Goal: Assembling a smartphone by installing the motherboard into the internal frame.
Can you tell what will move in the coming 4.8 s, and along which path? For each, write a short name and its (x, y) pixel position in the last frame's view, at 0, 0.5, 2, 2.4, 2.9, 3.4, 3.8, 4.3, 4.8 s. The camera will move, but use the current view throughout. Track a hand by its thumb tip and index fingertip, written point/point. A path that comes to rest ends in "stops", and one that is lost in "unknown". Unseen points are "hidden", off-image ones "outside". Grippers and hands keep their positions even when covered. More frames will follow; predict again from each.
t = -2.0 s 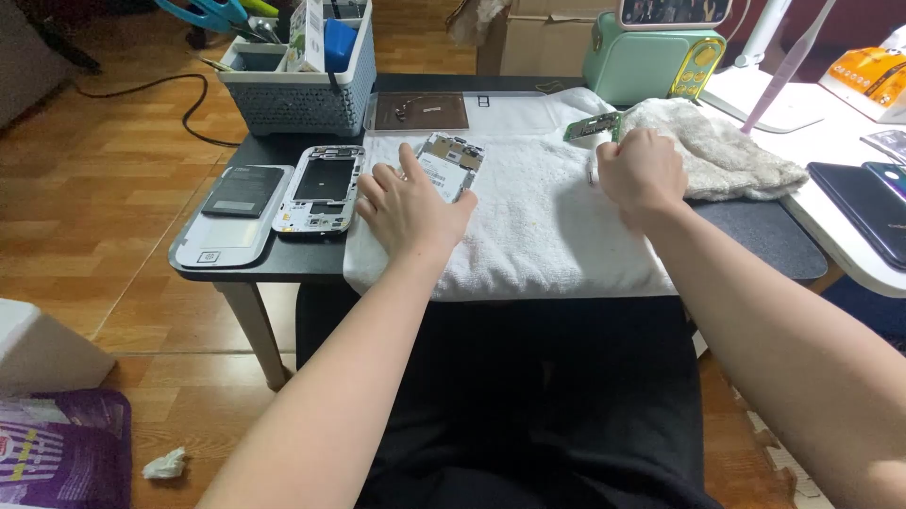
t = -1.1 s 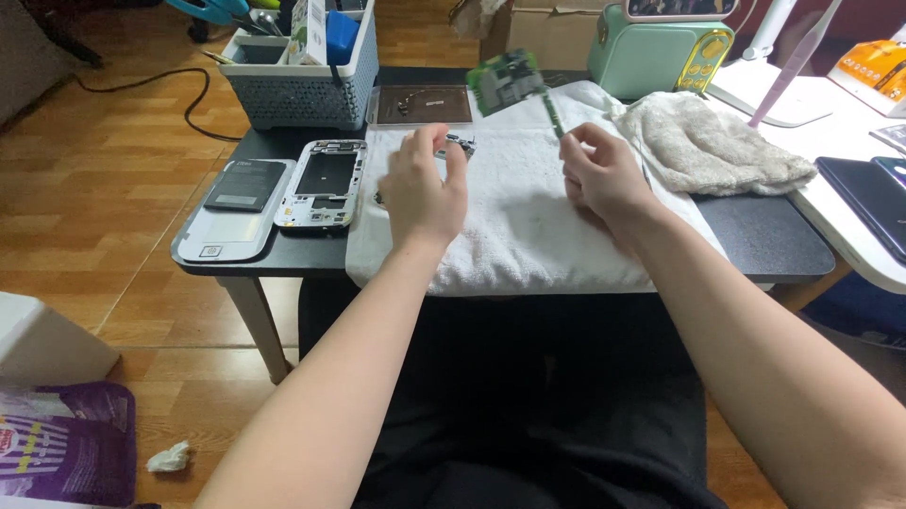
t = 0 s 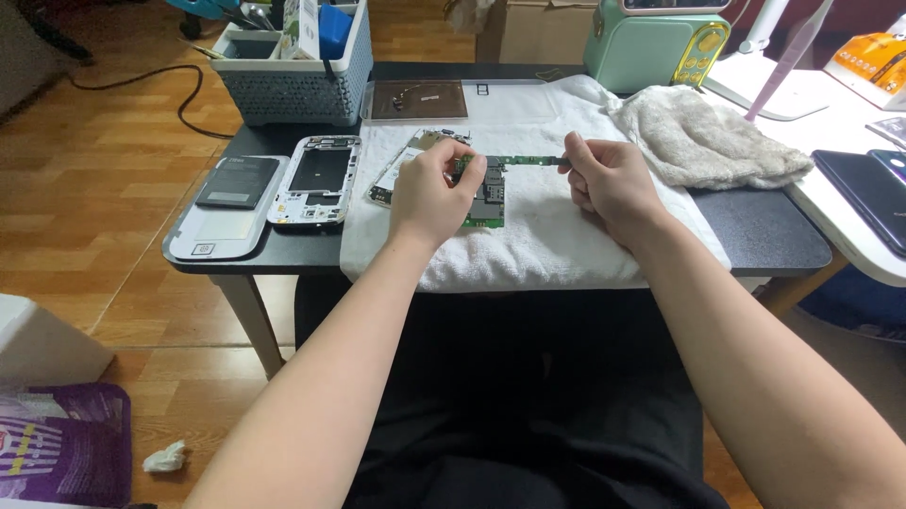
left hand: (481, 159)/(478, 164) (465, 147)/(466, 158) (471, 146)/(472, 152) (482, 147)/(480, 151) (485, 149)/(483, 148) (497, 154)/(492, 152) (488, 152)/(481, 158) (483, 153)/(478, 159) (478, 152)/(476, 156)
right hand: (568, 134)/(558, 171) (573, 139)/(554, 155) (553, 158)/(548, 166) (559, 157)/(558, 164) (565, 153)/(560, 163) (567, 152)/(560, 163) (553, 148)/(552, 165) (547, 150)/(548, 168) (564, 145)/(551, 158)

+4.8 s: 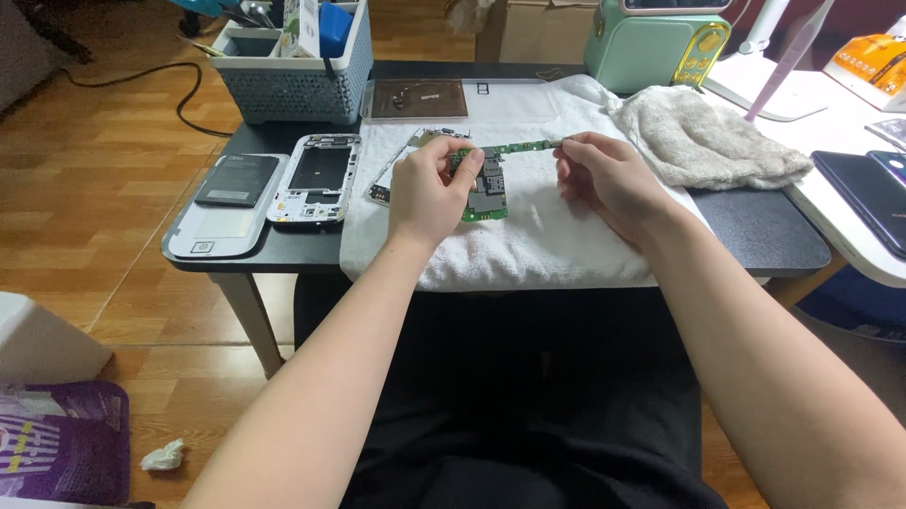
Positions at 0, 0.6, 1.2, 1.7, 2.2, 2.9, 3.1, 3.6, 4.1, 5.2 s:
green L-shaped motherboard: (487, 180) (491, 174) (495, 171) (487, 176) (482, 176) (492, 150) (486, 128) (485, 128) (487, 127) (490, 146)
left hand: (478, 151)/(475, 155) (485, 148)/(480, 148) (493, 152)/(486, 147) (477, 147)/(474, 152) (472, 146)/(469, 150) (494, 154)/(470, 153) (480, 152)/(463, 139) (471, 165)/(448, 95) (500, 173)/(454, 87) (516, 171)/(450, 124)
right hand: (563, 145)/(551, 158) (564, 149)/(556, 154) (565, 149)/(555, 152) (574, 148)/(557, 147) (562, 136)/(544, 161) (591, 127)/(566, 149) (587, 135)/(566, 150) (576, 142)/(573, 156) (580, 144)/(575, 155) (591, 153)/(576, 162)

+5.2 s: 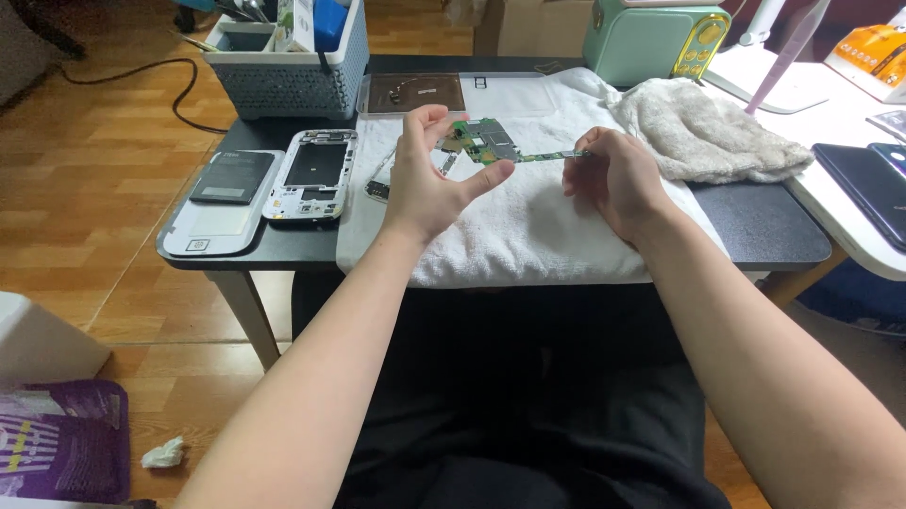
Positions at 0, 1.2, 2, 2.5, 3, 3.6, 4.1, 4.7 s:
green L-shaped motherboard: (487, 141) (405, 113) (424, 113) (411, 116) (410, 116) (400, 114) stops
left hand: (514, 166)/(447, 119) (379, 67)/(423, 106) (410, 78)/(447, 110) (398, 79)/(444, 111) (391, 82)/(438, 105) (379, 82)/(414, 103) (373, 92)/(430, 108) (374, 84)/(418, 99)
right hand: (590, 147)/(574, 156) (498, 130)/(491, 140) (425, 95)/(421, 101) (432, 100)/(436, 105) (424, 92)/(425, 91) (406, 100)/(403, 97) (403, 106)/(403, 100) (400, 79)/(404, 76)

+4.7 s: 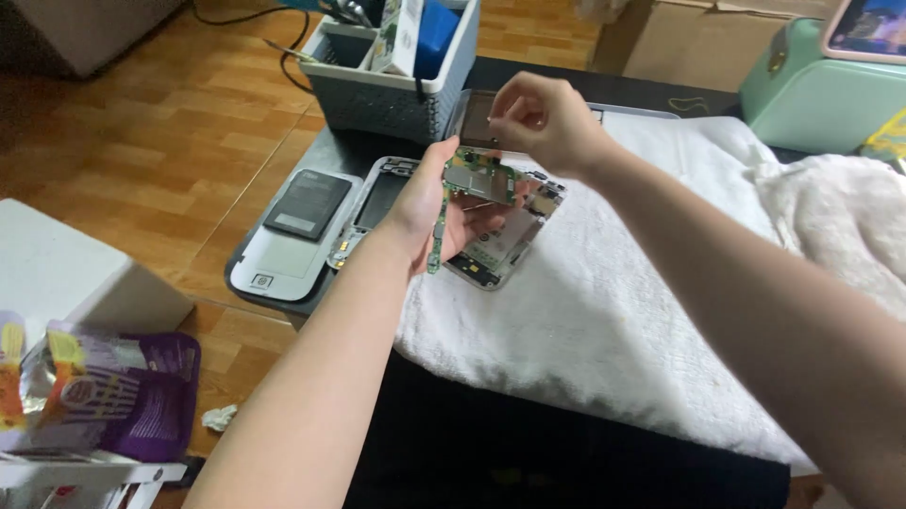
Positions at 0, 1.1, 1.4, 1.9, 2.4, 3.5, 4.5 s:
green L-shaped motherboard: (477, 181) (471, 184) (472, 184) (476, 189) (484, 190) (493, 187) (504, 196)
small black camera module: (495, 124) (482, 161) (484, 163) (482, 164) (485, 163) (487, 161) (501, 171)
left hand: (457, 139)/(504, 158) (474, 151)/(501, 169) (476, 161)/(499, 165) (489, 172)/(499, 175) (503, 167)/(508, 178) (511, 164)/(500, 172) (529, 181)/(535, 204)
right hand: (490, 125)/(495, 121) (491, 177)/(489, 161) (489, 177)/(494, 162) (495, 179)/(492, 168) (505, 182)/(499, 169) (506, 174)/(513, 144) (500, 194)/(507, 153)

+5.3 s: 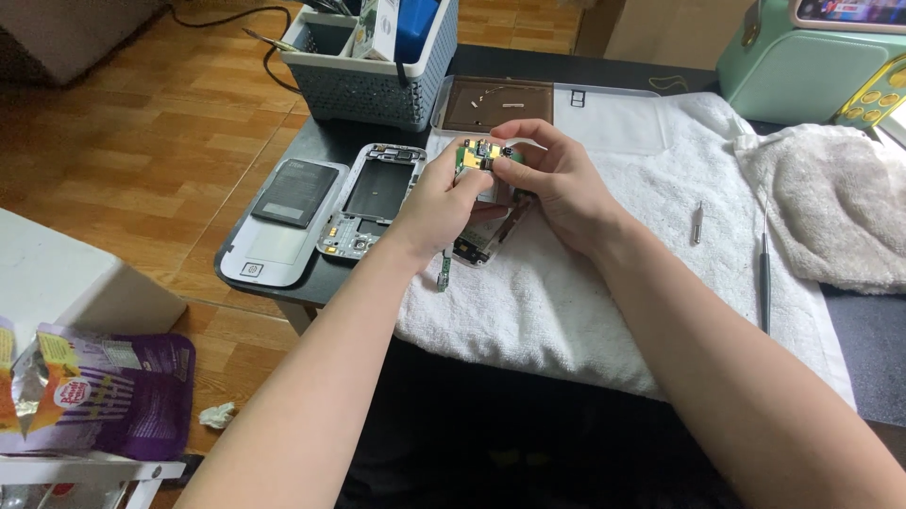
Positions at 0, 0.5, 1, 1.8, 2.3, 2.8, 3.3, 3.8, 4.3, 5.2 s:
small black camera module: (484, 148) (485, 151) (477, 153) (478, 155) (481, 160) (483, 158) (490, 143) (490, 139) (488, 141) (466, 141)
left hand: (494, 179)/(513, 148) (491, 166)/(502, 146) (486, 165)/(490, 150) (487, 169)/(489, 154) (486, 176)/(487, 166) (497, 169)/(497, 161) (503, 154)/(505, 145) (505, 148)/(507, 143) (507, 151)/(508, 145) (469, 144)/(480, 137)
right hand: (488, 164)/(495, 130) (482, 168)/(488, 129) (491, 171)/(494, 131) (483, 170)/(487, 140) (483, 176)/(484, 142) (487, 174)/(488, 143) (499, 161)/(497, 132) (499, 157)/(501, 131) (503, 152)/(504, 129) (472, 117)/(474, 117)

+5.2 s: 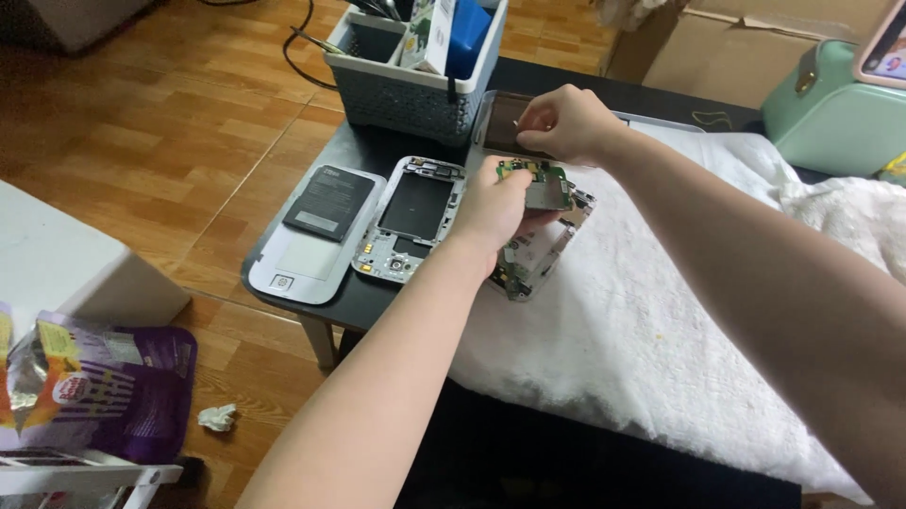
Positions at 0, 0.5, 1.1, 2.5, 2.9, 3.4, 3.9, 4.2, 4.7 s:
green L-shaped motherboard: (539, 187) (536, 185) (536, 186) (529, 183) (531, 183) (533, 183) (532, 183) (529, 180) (517, 174)
tiny dark component with flex connector: hidden hidden hidden (520, 124) (558, 135) (569, 152) (566, 152) (574, 154) (591, 170)
left hand: (523, 172)/(531, 163) (528, 174)/(532, 168) (534, 171)/(527, 163) (505, 141)/(540, 163) (505, 143)/(532, 160) (505, 145)/(533, 156) (508, 149)/(530, 158) (507, 148)/(527, 157) (481, 136)/(511, 162)
right hand: (517, 137)/(517, 136) (514, 137)/(516, 140) (509, 138)/(512, 142) (527, 123)/(520, 124) (565, 138)/(563, 133) (575, 151)/(565, 146) (574, 148)/(567, 144) (579, 161)/(580, 149) (586, 162)/(589, 152)

